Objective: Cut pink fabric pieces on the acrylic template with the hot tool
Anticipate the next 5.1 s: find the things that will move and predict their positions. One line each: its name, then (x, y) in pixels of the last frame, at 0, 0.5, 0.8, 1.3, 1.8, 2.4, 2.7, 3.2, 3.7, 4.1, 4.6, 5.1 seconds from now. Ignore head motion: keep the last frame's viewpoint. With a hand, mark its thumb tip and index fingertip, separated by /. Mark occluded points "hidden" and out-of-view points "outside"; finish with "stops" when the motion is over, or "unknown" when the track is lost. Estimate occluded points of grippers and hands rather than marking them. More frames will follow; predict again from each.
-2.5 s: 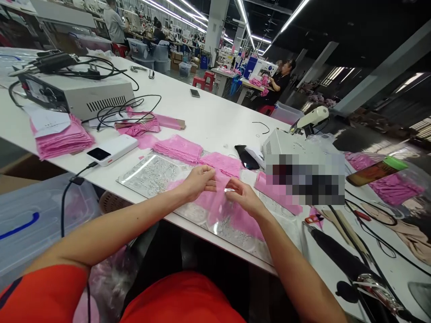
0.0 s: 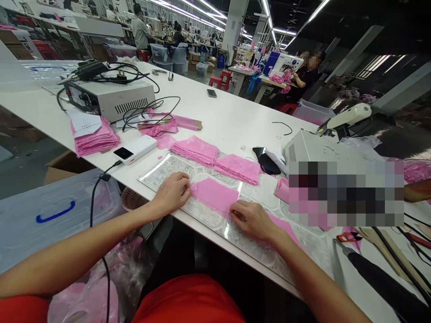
pink fabric piece: (214, 195) (216, 196) (215, 195) (207, 187) stops
pink fabric piece: (283, 230) (283, 230) (283, 230) (295, 231) (306, 235) (303, 235) (299, 234) (294, 234) (291, 234) (288, 232) (283, 231) (279, 230)
left hand: (189, 190)/(188, 193) (194, 194)/(199, 193) (187, 191)/(196, 190) (233, 217)/(245, 217) (264, 212)/(264, 210) (264, 208)/(262, 209) (263, 208)/(260, 209) (262, 211)/(259, 211) (262, 211)/(263, 211) (260, 207)/(259, 210) (261, 211)/(258, 211) (255, 205)/(261, 205)
right hand: (234, 213)/(231, 217) (234, 215)/(229, 213) (234, 216)/(228, 215) (297, 234)/(289, 230) (309, 252)/(302, 246) stops

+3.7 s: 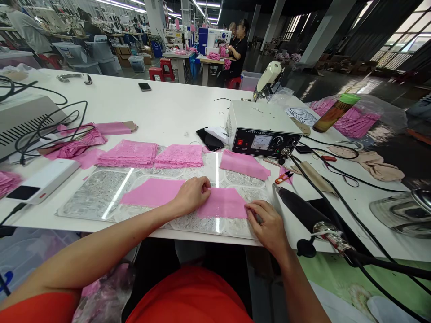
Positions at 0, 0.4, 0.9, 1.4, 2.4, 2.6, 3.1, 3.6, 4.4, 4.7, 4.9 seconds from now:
left hand: (207, 191)/(209, 191) (203, 189)/(204, 192) (206, 192)/(204, 193) (200, 189)/(206, 186) (211, 200)/(214, 197) (210, 203)/(213, 197) (226, 213)/(235, 205) (227, 219)/(240, 203) (227, 222)/(239, 204) stops
right hand: (250, 210)/(244, 207) (250, 210)/(244, 207) (250, 210)/(245, 206) (250, 210)/(245, 206) (250, 209)/(240, 194) (256, 210)/(247, 200) (267, 218)/(256, 212) (267, 220)/(254, 209) (266, 218)/(256, 210) (284, 216)/(301, 203) (287, 203)/(313, 194)

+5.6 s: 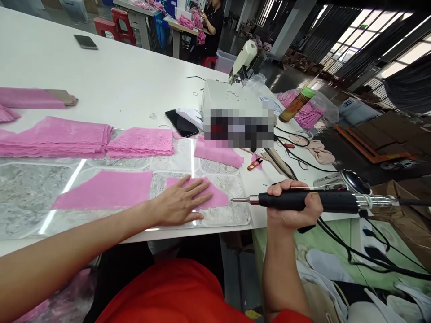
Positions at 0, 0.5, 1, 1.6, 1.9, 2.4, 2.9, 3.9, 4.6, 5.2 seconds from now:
black handheld hot tool: (306, 201) (303, 202) (299, 202) (300, 202) (306, 204) (268, 205) (231, 209) (212, 212) (206, 208) (183, 195)
left hand: (203, 217)/(213, 195) (203, 217)/(213, 195) (203, 218)/(213, 195) (202, 218)/(213, 195) (202, 215)/(213, 193) (136, 215)/(168, 203) (141, 219)/(171, 211) (146, 220)/(171, 216) (118, 217)/(137, 202) (123, 220)/(140, 204)
right hand: (311, 196)/(292, 188) (302, 197)/(286, 191) (297, 197)/(284, 190) (293, 196)/(282, 191) (300, 198)/(287, 192) (268, 199)/(253, 190) (231, 203)/(217, 194) (215, 207)/(203, 194) (210, 200)/(197, 189) (189, 187)/(178, 180)

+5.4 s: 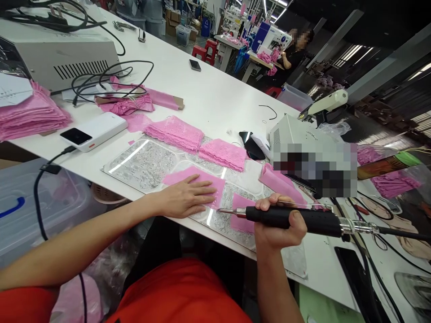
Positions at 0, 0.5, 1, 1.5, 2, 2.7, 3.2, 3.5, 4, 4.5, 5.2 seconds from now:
black handheld hot tool: (292, 220) (292, 220) (292, 221) (292, 221) (291, 219) (256, 201) (215, 184) (210, 183) (208, 182) (214, 177) (213, 173)
left hand: (204, 210)/(216, 202) (204, 210)/(214, 202) (204, 212)/(213, 203) (204, 212)/(212, 203) (204, 213)/(211, 204) (147, 177)/(169, 179) (148, 180)/(172, 181) (150, 180)/(173, 182) (151, 180)/(172, 182) (146, 179)/(167, 183) (146, 177)/(166, 180)
right hand: (294, 214)/(281, 203) (290, 214)/(279, 202) (291, 214)/(279, 202) (288, 214)/(278, 201) (283, 212)/(275, 205) (247, 190)/(247, 182) (200, 175)/(202, 169) (198, 174)/(200, 168) (195, 174)/(198, 172) (204, 167)/(206, 163) (203, 163)/(206, 162)

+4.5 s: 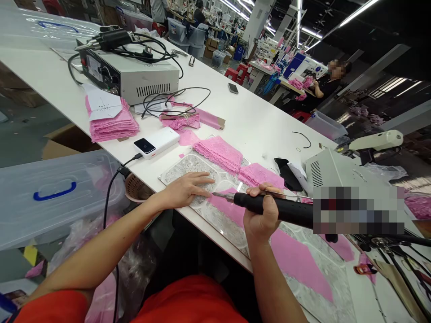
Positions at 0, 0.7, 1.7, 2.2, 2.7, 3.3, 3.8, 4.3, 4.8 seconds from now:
black handheld hot tool: (277, 208) (277, 204) (298, 198) (300, 200) (292, 198) (287, 199) (306, 202) (314, 209) (314, 208)
left hand: (192, 190)/(211, 198) (193, 188)/(211, 195) (217, 200)/(226, 199) (215, 200)/(225, 200) (209, 201)/(221, 202) (206, 200)/(219, 200) (203, 199)/(218, 200) (224, 208)/(235, 207) (222, 210)/(234, 209)
right hand: (267, 196)/(268, 192) (267, 192)/(268, 191) (286, 183)/(288, 182) (287, 186)/(289, 184) (280, 185)/(281, 186) (275, 188)/(276, 187) (297, 188)/(297, 187) (301, 193)/(303, 193) (302, 194)/(303, 195)

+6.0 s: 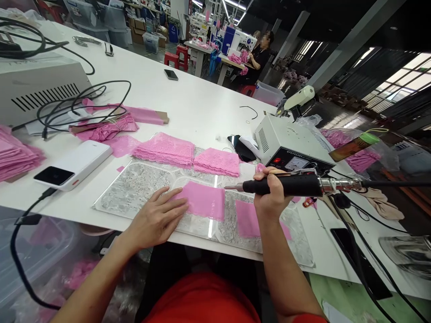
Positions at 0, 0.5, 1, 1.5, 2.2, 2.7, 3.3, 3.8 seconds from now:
black handheld hot tool: (282, 186) (282, 187) (288, 190) (286, 192) (291, 195) (289, 194) (308, 198) (305, 197)
right hand: (268, 175)/(269, 175) (269, 177)/(269, 178) (275, 181)/(275, 181) (274, 185)/(273, 183) (278, 190)/(276, 187) (274, 190)/(273, 188) (295, 192)/(294, 189) (290, 190)/(291, 188)

